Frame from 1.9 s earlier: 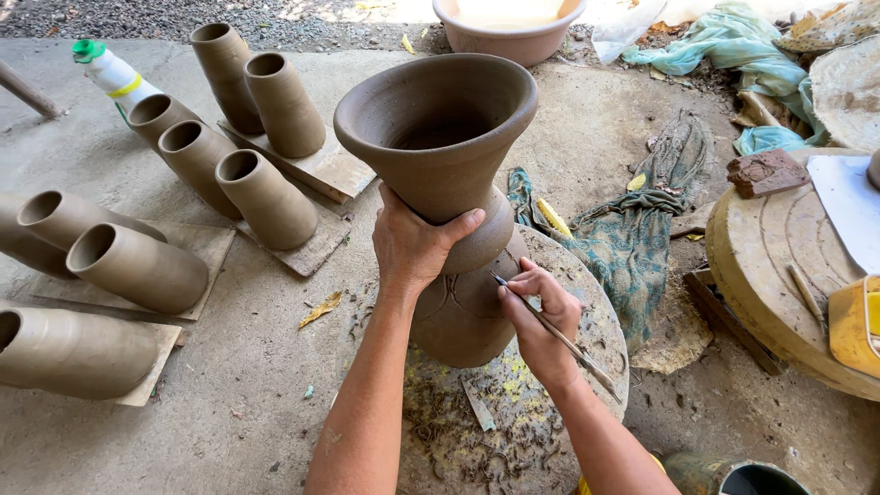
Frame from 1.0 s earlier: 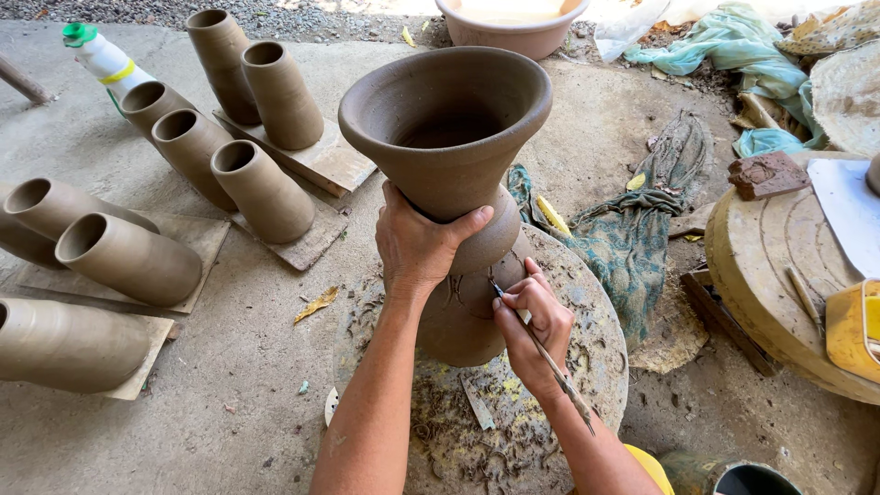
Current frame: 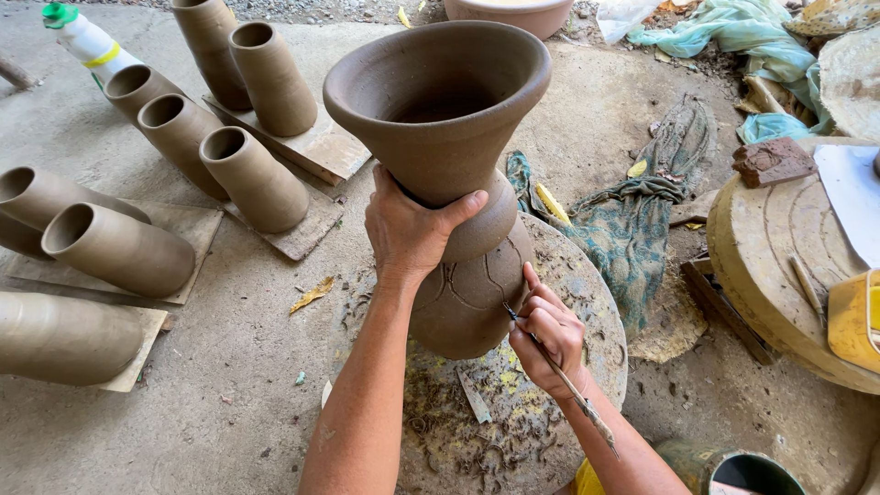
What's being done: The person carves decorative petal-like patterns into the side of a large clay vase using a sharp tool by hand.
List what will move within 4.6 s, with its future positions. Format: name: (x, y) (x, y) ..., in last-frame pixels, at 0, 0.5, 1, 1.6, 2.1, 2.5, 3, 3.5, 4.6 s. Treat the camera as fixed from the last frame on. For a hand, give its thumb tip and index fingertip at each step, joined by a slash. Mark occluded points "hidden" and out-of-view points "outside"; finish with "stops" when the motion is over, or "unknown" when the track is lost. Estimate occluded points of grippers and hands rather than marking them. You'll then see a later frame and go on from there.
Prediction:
large flared clay vase: (447, 186) (445, 191) (446, 195) (457, 214) (461, 241) (482, 228) (460, 202) (462, 195) (467, 189)
thin carving tool: (557, 370) (577, 358) (597, 364) (621, 371) (614, 392) (611, 401) (541, 375) (528, 364) (514, 368)
left hand: (487, 199)/(411, 157) (483, 207)/(404, 143) (482, 215)/(408, 152) (482, 272)/(435, 209) (503, 311)/(443, 244) (529, 289)/(459, 237) (509, 221)/(416, 164) (514, 221)/(420, 173) (515, 217)/(423, 170)
right hand: (518, 320)/(532, 333) (522, 312)/(528, 323) (456, 363)/(451, 323) (614, 327)/(574, 296) (599, 340)/(573, 322) (576, 341)/(570, 335) (506, 308)/(511, 313) (496, 294)/(502, 299) (495, 303)/(499, 313)

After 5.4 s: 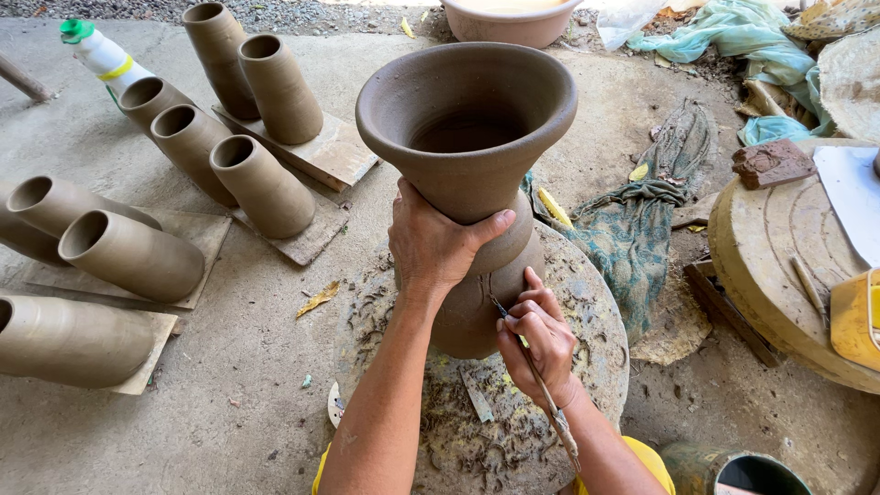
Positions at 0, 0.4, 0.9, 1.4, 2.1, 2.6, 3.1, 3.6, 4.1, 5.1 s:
thin carving tool: (533, 374) (545, 376) (548, 372) (552, 378) (561, 378) (562, 381) (582, 372) (576, 296) (572, 302) (575, 344)
left hand: (512, 216)/(428, 170) (510, 212)/(427, 164) (509, 215)/(431, 157) (504, 219)/(433, 151) (504, 218)/(436, 151) (498, 217)/(438, 149) (507, 214)/(419, 157) (503, 210)/(416, 166) (504, 208)/(418, 161) (508, 209)/(423, 162)
right hand: (504, 319)/(511, 329) (508, 316)/(518, 328) (510, 320)/(521, 332) (516, 326)/(522, 336) (521, 326)/(531, 339) (523, 328)/(533, 342) (528, 316)/(533, 333) (522, 261)/(530, 266) (524, 263)/(533, 271) (533, 293)/(542, 307)

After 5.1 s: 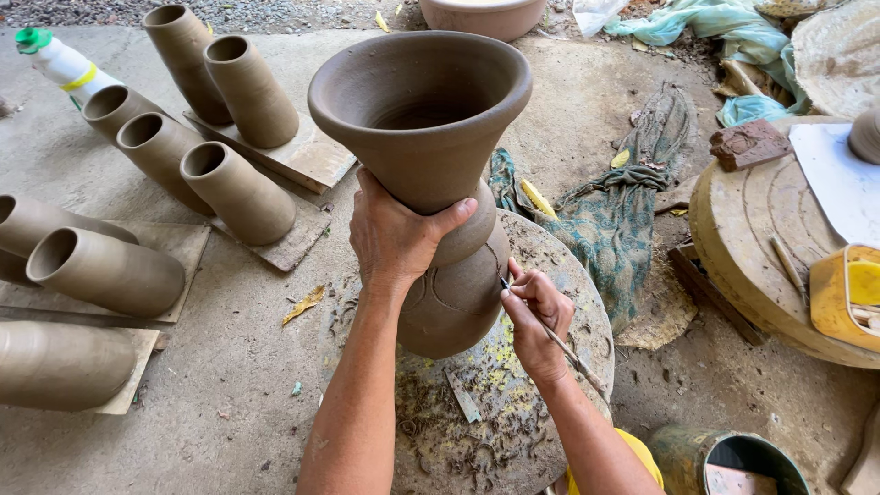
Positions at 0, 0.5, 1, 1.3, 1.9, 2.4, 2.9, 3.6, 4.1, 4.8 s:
large flared clay vase: (433, 190) (435, 190) (433, 188) (435, 191) (433, 193) (436, 193) (436, 188) (429, 204) stops
thin carving tool: (554, 338) (546, 364) (533, 385) (539, 378) (514, 340) (524, 375) (528, 381) (523, 390) (559, 318) (561, 309)
left hand: (476, 206)/(389, 162) (476, 206)/(389, 164) (475, 207)/(387, 162) (475, 209)/(388, 167) (475, 211)/(388, 169) (478, 215)/(390, 169) (478, 211)/(393, 167) (465, 225)/(394, 159) (468, 235)/(405, 172) (467, 233)/(401, 169)
right hand: (510, 289)/(519, 302) (502, 313)/(516, 327) (495, 334)/(514, 351) (497, 327)/(504, 344) (479, 284)/(486, 293) (485, 315)/(496, 329) (492, 329)/(503, 342) (486, 332)/(503, 350) (508, 277)/(517, 289) (506, 279)/(521, 292)

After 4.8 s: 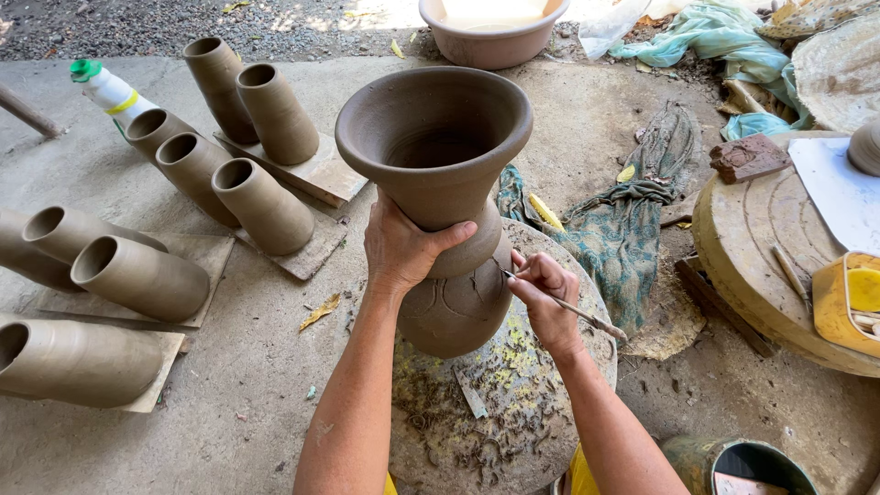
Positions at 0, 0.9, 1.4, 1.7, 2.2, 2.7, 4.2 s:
thin carving tool: (564, 304) (535, 377) (530, 356) (532, 376) (510, 388) (493, 380) (544, 346)
right hand: (513, 276)/(527, 289) (499, 333)/(507, 343) (492, 304)/(498, 314) (495, 323)/(505, 335) (486, 327)/(488, 342) (466, 324)/(471, 336) (533, 295)/(527, 279)

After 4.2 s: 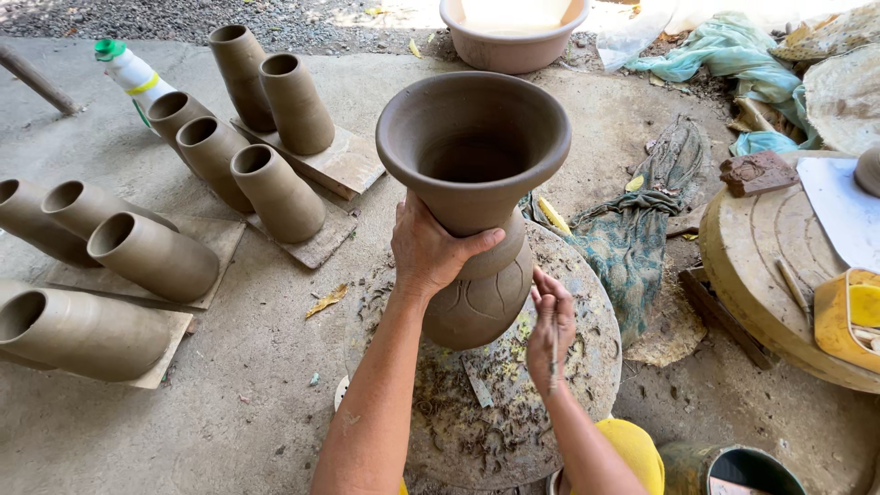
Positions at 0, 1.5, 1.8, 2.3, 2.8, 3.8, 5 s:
large flared clay vase: (473, 206) (481, 223) (482, 215) (463, 213) (468, 216) (435, 223) (462, 218)
thin carving tool: (554, 344) (608, 358) (605, 360) (621, 367) (622, 374) (609, 370) (523, 410)
left hand: (507, 237)/(438, 175) (503, 274)/(424, 212) (540, 244)/(440, 212) (503, 250)/(465, 218) (494, 273)/(457, 221) (472, 284)/(462, 252) (478, 287)/(470, 255)
right hand: (546, 294)/(541, 278) (588, 318)/(572, 311) (581, 319)/(571, 312) (601, 322)/(579, 316) (605, 319)/(578, 311) (599, 317)/(574, 308) (487, 355)/(490, 333)

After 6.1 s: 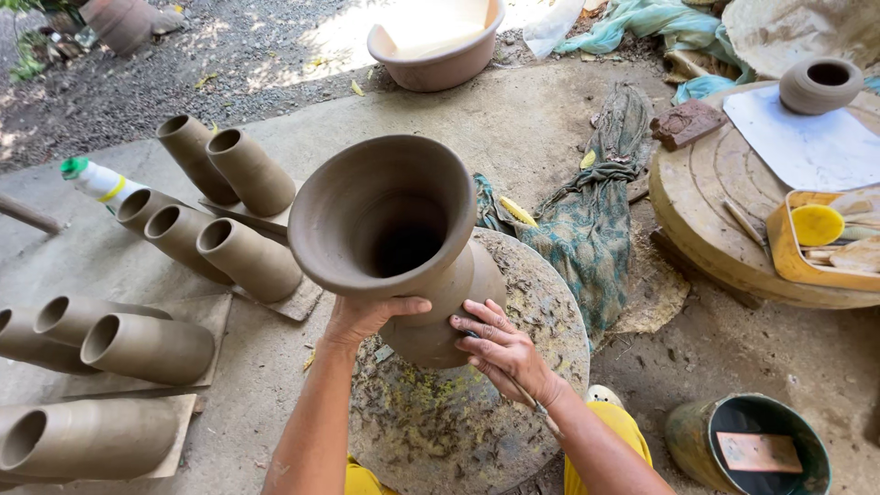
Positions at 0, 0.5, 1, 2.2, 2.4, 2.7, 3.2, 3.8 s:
large flared clay vase: (399, 247) (413, 234) (423, 218) (428, 215) (427, 215) stops
thin carving tool: (513, 382) (516, 331) (523, 350) (489, 342) (487, 342) (485, 343) (482, 344) (490, 347)
left hand: (429, 305)/(411, 260) (449, 255)/(387, 200) (456, 228)/(386, 201) (469, 225)/(385, 203) (468, 223)/(391, 205) (466, 224)/(390, 204) (463, 219)/(381, 197) (462, 220)/(382, 198)
right hand: (469, 357)/(462, 345) (475, 308)/(469, 300) (485, 302)/(487, 298) (461, 291)/(466, 298) (460, 291)/(465, 295) (460, 292)/(465, 297) (460, 291)/(464, 299) (464, 299)/(470, 309)

